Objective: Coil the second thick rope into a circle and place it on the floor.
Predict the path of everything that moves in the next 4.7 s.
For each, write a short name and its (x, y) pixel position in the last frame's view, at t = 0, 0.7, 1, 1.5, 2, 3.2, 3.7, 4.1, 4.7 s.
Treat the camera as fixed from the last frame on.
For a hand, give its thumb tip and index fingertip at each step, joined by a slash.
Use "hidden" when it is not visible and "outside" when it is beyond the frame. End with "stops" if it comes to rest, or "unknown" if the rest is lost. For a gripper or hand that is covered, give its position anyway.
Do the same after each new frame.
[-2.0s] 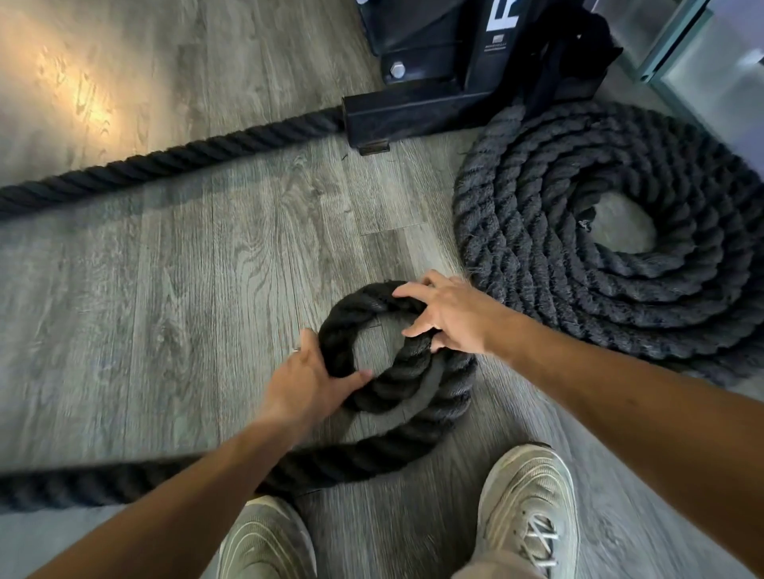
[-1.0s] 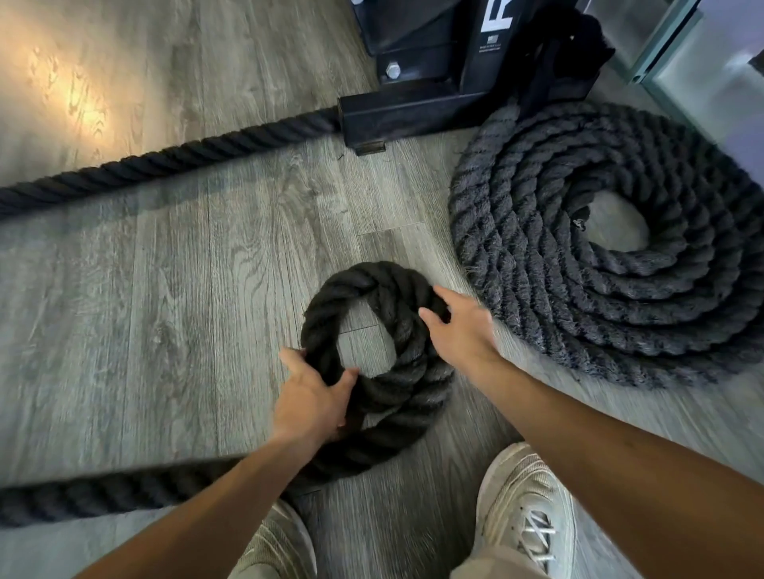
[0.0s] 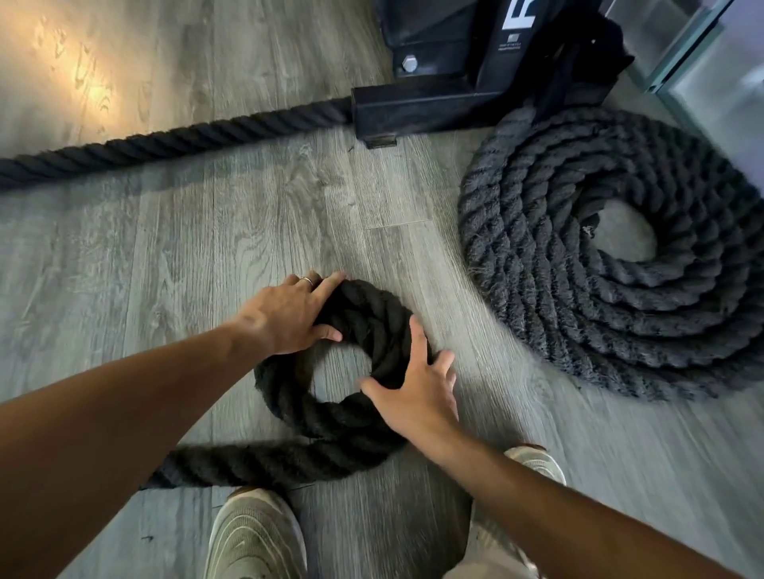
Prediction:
thick black battle rope: (346, 418) (386, 413) (379, 418) (370, 410) (366, 413) (356, 412) (352, 390) (353, 388) (330, 390)
left hand: (343, 331)/(340, 265) (382, 326)/(334, 271) (385, 312)/(372, 254) (313, 326)/(271, 321) (290, 293)/(273, 287) (272, 289)/(258, 268) (270, 369)/(236, 352) (268, 283)/(257, 266) (229, 367)/(211, 374)
right hand: (360, 385)/(412, 317) (412, 320)/(437, 268) (406, 351)/(475, 306) (389, 301)/(408, 251) (436, 385)/(466, 365) (430, 374)/(459, 363) (423, 293)/(447, 280) (430, 362)/(476, 344) (416, 279)/(423, 266)

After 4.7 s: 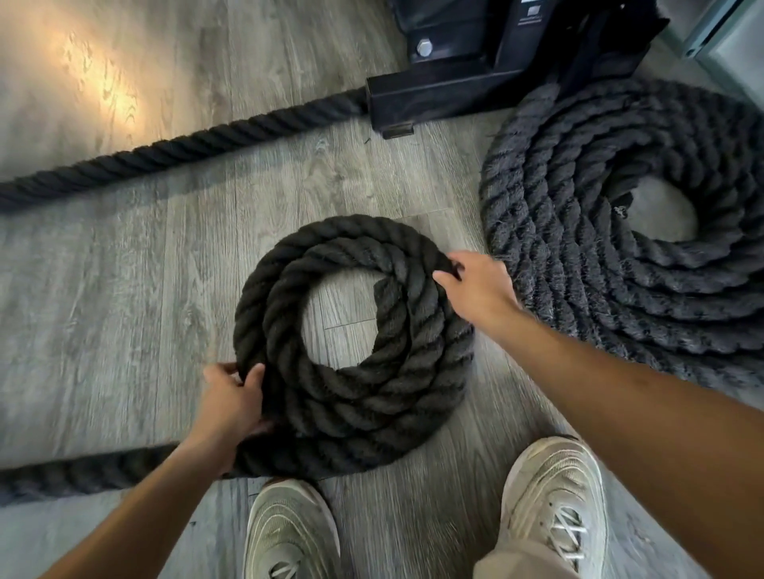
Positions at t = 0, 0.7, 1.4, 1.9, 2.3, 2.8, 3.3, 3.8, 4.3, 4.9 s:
thick black battle rope: (356, 382) (353, 364) (364, 377) (352, 377) (354, 376) (339, 377) (345, 371) (359, 362) (360, 358) (345, 357)
left hand: (258, 362)/(242, 368) (255, 310)/(238, 304) (263, 288)/(247, 272) (268, 369)/(237, 372) (251, 289)/(233, 281) (263, 376)/(250, 386) (238, 295)/(221, 273) (268, 363)/(231, 355) (247, 305)/(219, 289) (226, 318)/(191, 312)
right hand: (438, 269)/(445, 256) (450, 320)/(467, 307) (449, 368)/(486, 345) (446, 262)/(457, 244) (432, 391)/(465, 371) (445, 269)/(452, 251) (422, 382)/(450, 365) (465, 275)/(476, 275) (432, 371)/(467, 350) (435, 357)/(472, 339)

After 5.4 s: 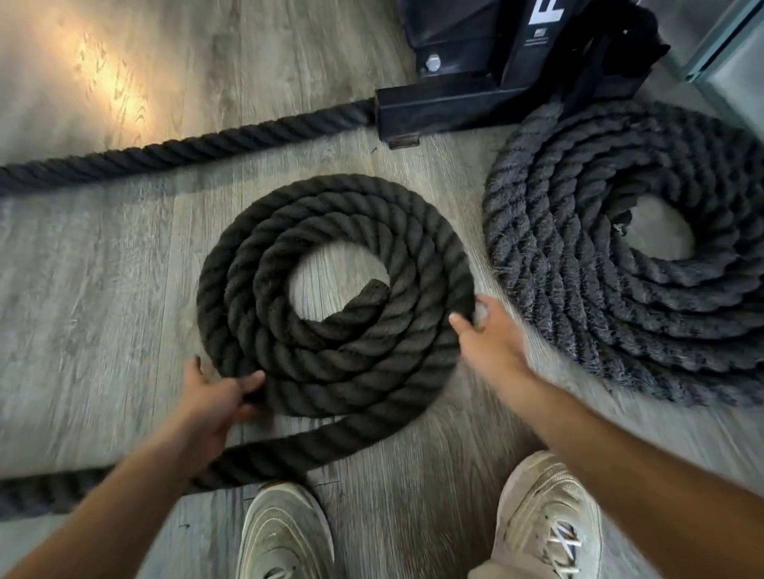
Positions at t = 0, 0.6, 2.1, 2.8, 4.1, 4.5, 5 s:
left hand: (269, 384)/(227, 355) (215, 311)/(187, 306) (272, 361)/(240, 364) (260, 366)/(229, 354) (234, 350)/(176, 344) (213, 322)/(174, 311) (269, 363)/(206, 350)
right hand: (459, 311)/(468, 299) (408, 397)/(458, 368) (459, 324)/(489, 283) (468, 317)/(490, 291) (443, 328)/(478, 311) (418, 384)/(455, 369) (460, 315)/(488, 300)

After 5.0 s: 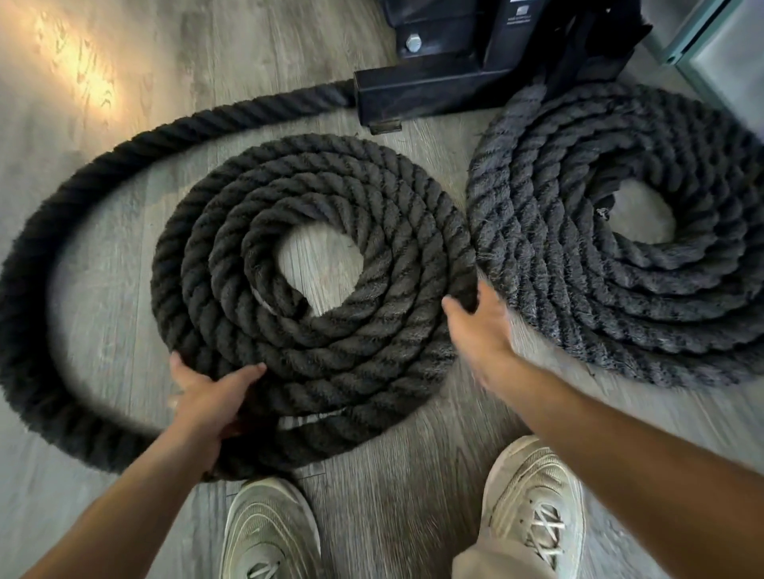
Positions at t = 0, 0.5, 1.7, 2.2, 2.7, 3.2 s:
thick black battle rope: (315, 331) (315, 329) (301, 319) (303, 324) (307, 319) (314, 314)
left hand: (250, 355)/(183, 344) (196, 321)/(144, 302) (231, 365)/(195, 323) (198, 319)/(160, 309) (166, 341)/(139, 307) (178, 343)/(148, 312)
right hand: (444, 302)/(472, 287) (401, 377)/(445, 351) (456, 283)/(460, 291) (406, 366)/(449, 351) (422, 348)/(448, 335) (434, 333)/(454, 327)

